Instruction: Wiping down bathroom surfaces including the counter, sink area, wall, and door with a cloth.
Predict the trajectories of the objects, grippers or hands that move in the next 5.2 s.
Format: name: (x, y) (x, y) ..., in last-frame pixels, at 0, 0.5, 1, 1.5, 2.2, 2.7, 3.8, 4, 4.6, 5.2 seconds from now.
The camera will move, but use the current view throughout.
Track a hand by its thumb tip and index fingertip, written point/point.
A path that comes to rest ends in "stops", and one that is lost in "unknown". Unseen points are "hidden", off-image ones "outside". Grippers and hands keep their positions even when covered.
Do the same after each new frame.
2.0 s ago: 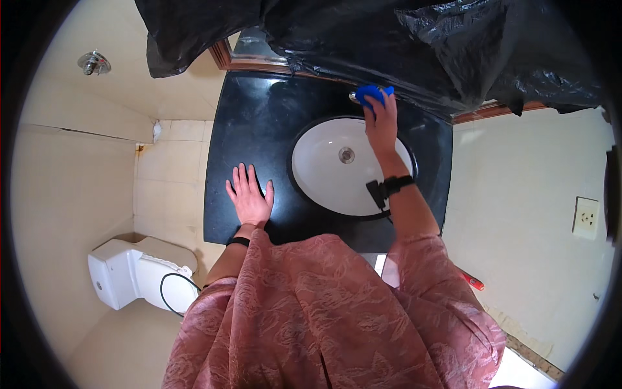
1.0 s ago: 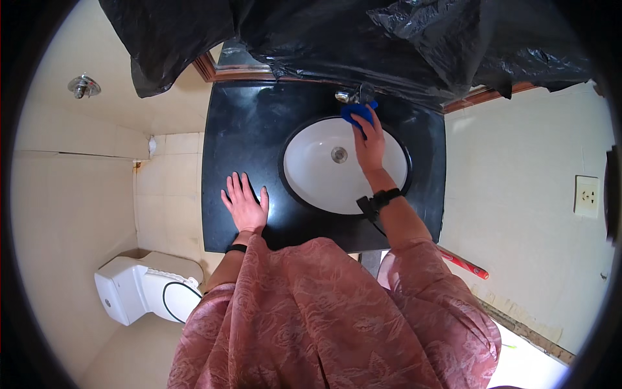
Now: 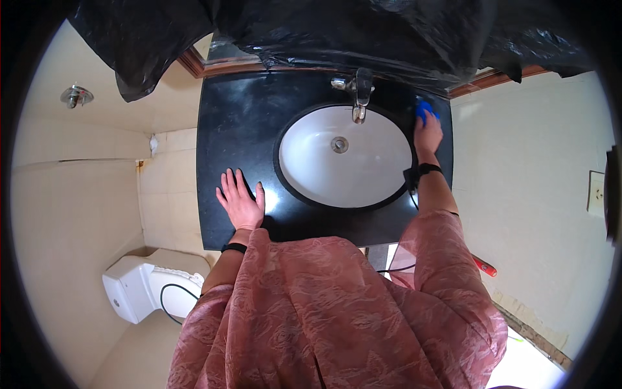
blue cleaning cloth: (426, 112) (383, 91) (445, 137) (443, 168) (429, 203) (302, 215) (281, 210) (280, 210) (274, 211) (260, 205)
left hand: (257, 185)/(237, 170) (255, 185)/(236, 169) (253, 183)/(234, 168) (254, 184)/(235, 169) (250, 184)/(232, 170) (258, 181)/(240, 166) (293, 200)/(283, 209) (299, 194)/(288, 206) (300, 205)/(290, 184) (280, 210)/(272, 191)
right hand: (418, 118)/(424, 109) (376, 99)/(382, 86) (437, 143)/(445, 134) (435, 172)/(443, 163) (418, 209)/(427, 198) (309, 231)/(297, 218) (403, 185)/(417, 175) unknown

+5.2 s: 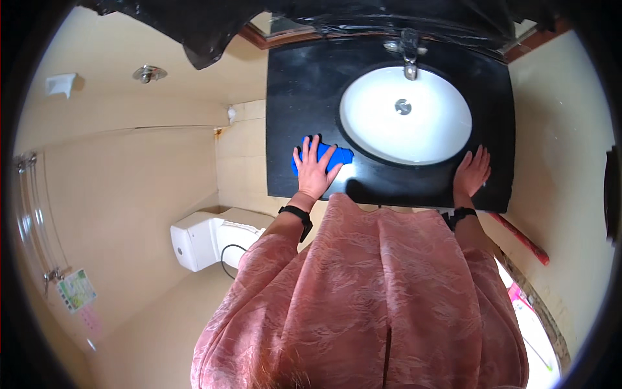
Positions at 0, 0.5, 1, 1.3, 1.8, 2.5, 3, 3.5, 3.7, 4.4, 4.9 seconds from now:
blue cleaning cloth: (321, 159) (275, 116) (287, 159) (274, 117) (274, 170) (319, 162) (319, 98) (360, 156) (334, 131) (260, 95) (330, 84)
left hand: (339, 164)/(332, 146) (292, 112)/(277, 100) (303, 158)/(291, 142) (290, 114)/(275, 101) (281, 164)/(264, 155) (336, 167)/(327, 147) (336, 101)/(329, 82) (378, 170)/(378, 157) (354, 145)/(352, 134) (268, 87)/(252, 85) (346, 86)/(339, 68)

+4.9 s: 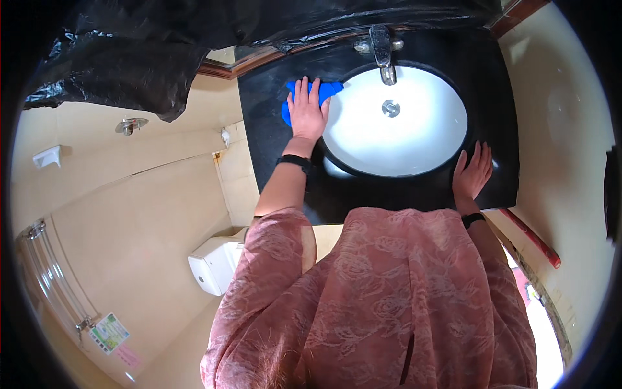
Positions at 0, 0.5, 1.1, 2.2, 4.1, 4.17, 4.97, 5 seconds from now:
blue cleaning cloth: (309, 100) (251, 90) (312, 66) (255, 95) (267, 129) (254, 119) (274, 167) (274, 159)
left hand: (327, 99)/(316, 81) (266, 77)/(246, 81) (326, 66)/(313, 54) (270, 92)/(252, 85) (280, 137)/(266, 123) (271, 122)/(256, 109) (290, 169)/(275, 157) (289, 159)/(273, 147)

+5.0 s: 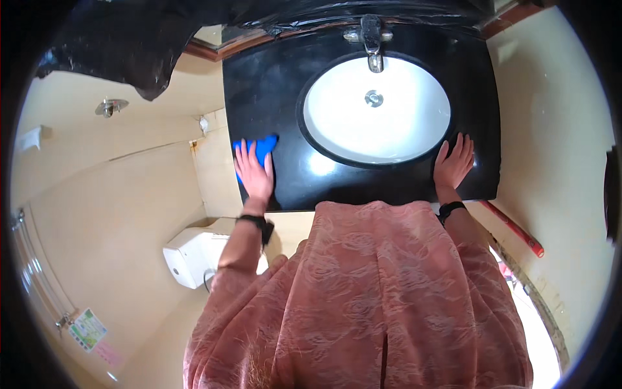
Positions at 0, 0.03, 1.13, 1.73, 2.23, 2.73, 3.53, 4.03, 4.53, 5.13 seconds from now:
blue cleaning cloth: (253, 153) (253, 144) (427, 153) (458, 148) (449, 163) (454, 170) (550, 282) (553, 282) hidden hidden
left hand: (268, 155)/(253, 143) (268, 144)/(253, 132) (438, 177)/(447, 155) (452, 162)/(458, 140) (440, 177)/(446, 157) (440, 174)/(448, 150) (562, 264)/(567, 254) (549, 247)/(555, 244) unknown
right hand: (447, 141)/(462, 132) (447, 141)/(462, 132) (451, 149)/(453, 138) (456, 154)/(463, 138) (445, 177)/(455, 158) (452, 187)/(457, 181) (551, 292)/(555, 286) (555, 311)/(565, 306) (581, 311)/(574, 306) (573, 306)/(558, 305)

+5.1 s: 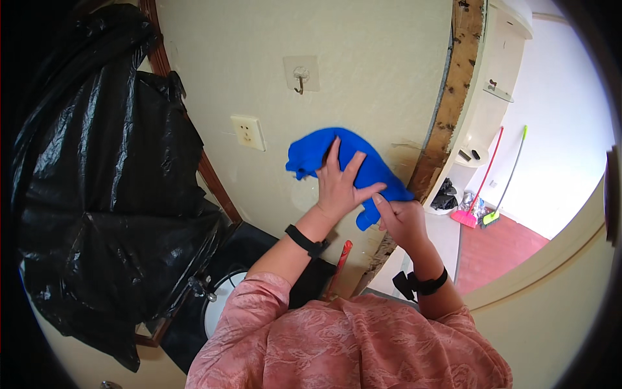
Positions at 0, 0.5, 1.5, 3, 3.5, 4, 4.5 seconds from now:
blue cleaning cloth: (345, 169) (348, 185) (362, 59) (262, 11) (255, 93) (234, 19) (236, 73)
left hand: (378, 183)/(357, 148) (371, 195)/(352, 164) (398, 73)/(374, 22) outside (275, 84)/(245, 61) (247, 8)/outside (258, 65)/(219, 40)
right hand: (377, 202)/(383, 220) (414, 182)/(428, 161) (373, 175)/(369, 155) (368, 178)/(368, 176) (370, 181)/(368, 179) stops

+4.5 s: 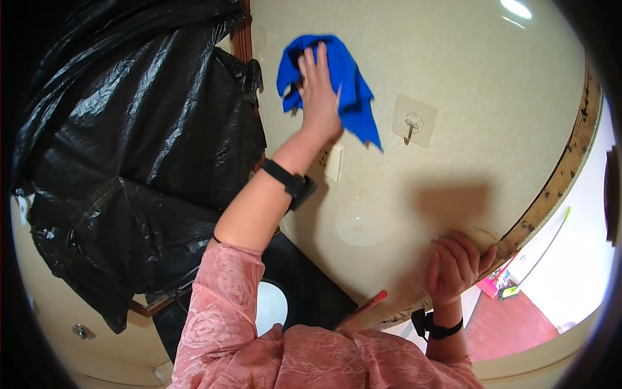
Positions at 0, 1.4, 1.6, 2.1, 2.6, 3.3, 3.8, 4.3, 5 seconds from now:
blue cleaning cloth: (326, 86) (265, 157) (290, 163) (305, 188) (368, 184) (394, 199) (375, 219) (323, 156) (320, 177)
left hand: (351, 84)/(316, 43) (290, 154)/(268, 142) (300, 158)/(278, 143) (321, 184)/(294, 168) (388, 193)/(381, 160) (413, 224)/(415, 192) (388, 235)/(392, 212) (348, 157)/(325, 128) (348, 177)/(318, 156)

